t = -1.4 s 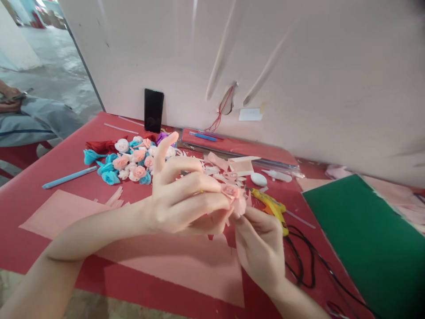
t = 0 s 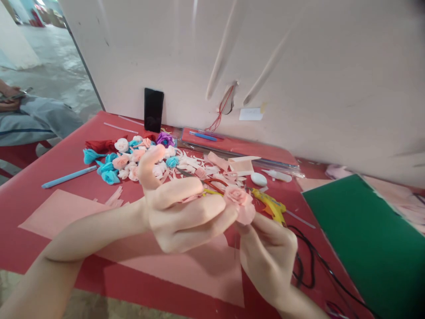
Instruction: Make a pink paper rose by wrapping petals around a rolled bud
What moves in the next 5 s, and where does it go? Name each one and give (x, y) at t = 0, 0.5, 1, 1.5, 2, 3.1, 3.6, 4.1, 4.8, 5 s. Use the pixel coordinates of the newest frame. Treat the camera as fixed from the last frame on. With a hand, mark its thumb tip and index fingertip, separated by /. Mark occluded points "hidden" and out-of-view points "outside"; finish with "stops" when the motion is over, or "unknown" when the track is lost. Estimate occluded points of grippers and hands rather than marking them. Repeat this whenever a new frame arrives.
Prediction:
pink paper rose: (239, 202) (242, 201) (243, 207) (239, 215) (230, 214) (241, 242) (235, 243) (238, 246) stops
right hand: (231, 212)/(227, 236) (233, 211)/(219, 222) (233, 216)/(221, 230) (238, 218)/(222, 212) (239, 219)/(226, 220) (259, 221)/(242, 221) (253, 220)/(238, 224) (257, 224)/(242, 227) (258, 231)/(238, 238) (254, 226)/(235, 233)

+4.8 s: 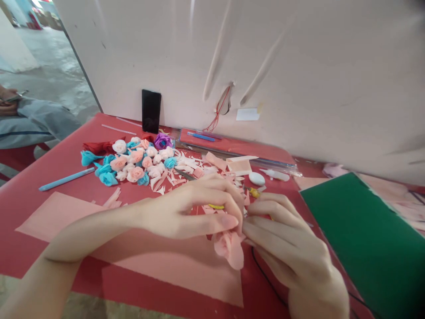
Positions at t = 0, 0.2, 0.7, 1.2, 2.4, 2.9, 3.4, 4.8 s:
pink paper rose: (229, 245) (232, 246) (240, 240) (241, 238) (237, 223) (231, 203) (238, 204) (228, 227)
left hand: (241, 224)/(234, 240) (240, 224)/(231, 233) (244, 245)/(227, 231) (243, 244)/(224, 230) (238, 223)/(238, 224) unknown
right hand: (254, 230)/(234, 237) (249, 225)/(231, 232) (242, 225)/(229, 237) (246, 225)/(225, 232) (247, 218)/(234, 230) (236, 209)/(225, 211) (242, 215)/(229, 206) (234, 223)/(220, 222)

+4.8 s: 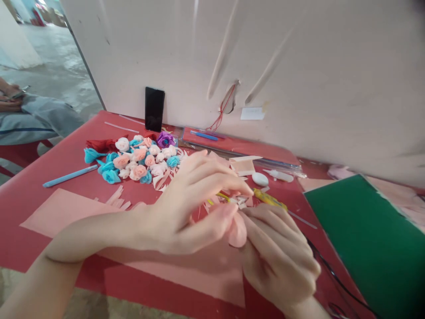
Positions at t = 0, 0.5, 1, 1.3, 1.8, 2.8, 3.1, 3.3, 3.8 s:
pink paper rose: (235, 229) (230, 245) (231, 256) (223, 256) (220, 267) (233, 201) (240, 188) (244, 189) (243, 194)
left hand: (229, 202)/(251, 206) (245, 221)/(238, 236) (246, 242)/(239, 240) (241, 240)/(241, 237) (236, 255)/(236, 270) (238, 193)/(239, 195) unknown
right hand: (240, 224)/(226, 223) (249, 231)/(241, 254) (246, 238)/(237, 257) (237, 239)/(226, 250) (242, 255)/(225, 273) (234, 212)/(241, 246) (239, 205)/(224, 232) (235, 204)/(216, 224) (224, 208)/(211, 232)

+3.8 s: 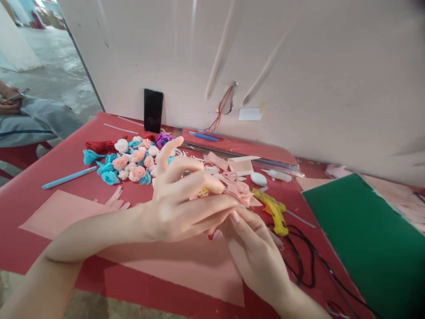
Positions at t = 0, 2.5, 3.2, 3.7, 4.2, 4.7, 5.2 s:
pink paper rose: (240, 193) (236, 199) (237, 204) (230, 207) (234, 207) (225, 240) (224, 245)
right hand: (221, 207)/(208, 231) (220, 216)/(213, 230) (221, 223)/(209, 225) (213, 226)/(203, 216) (222, 217)/(218, 246) (228, 225)/(214, 223) (240, 231)/(223, 228)

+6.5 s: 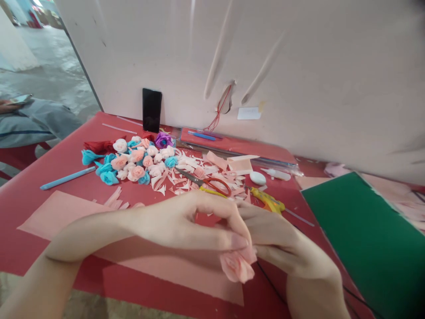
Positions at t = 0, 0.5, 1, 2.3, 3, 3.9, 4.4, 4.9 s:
pink paper rose: (238, 262) (242, 253) (240, 246) (257, 221) (251, 221) (244, 208) (240, 197) (239, 201)
left hand: (249, 245)/(245, 268) (256, 269)/(250, 260) (253, 254)/(246, 258) (245, 223)/(246, 212) (245, 228)/(253, 220) (243, 209)/(237, 207) (230, 200)/(239, 196) (220, 200)/(239, 198)
right hand: (249, 249)/(235, 258) (255, 249)/(247, 265) (253, 246)/(240, 262) (246, 222)/(237, 230) (241, 214)/(232, 230) (235, 206)/(227, 197) (226, 208)/(218, 226) (221, 210)/(216, 219)

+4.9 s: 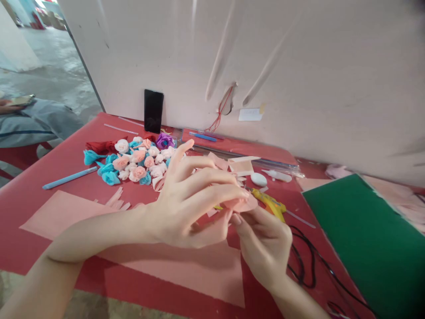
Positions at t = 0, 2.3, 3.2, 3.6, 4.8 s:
pink paper rose: (242, 202) (243, 209) (251, 198) (247, 198) (248, 206)
left hand: (223, 201)/(242, 199) (236, 207)/(239, 197) (246, 208)/(242, 211) (235, 196)/(230, 204) (233, 197)/(231, 200)
right hand: (224, 211)/(219, 220) (233, 211)/(229, 219) (247, 218)/(231, 230) (233, 213)/(221, 208) (230, 219)/(223, 208)

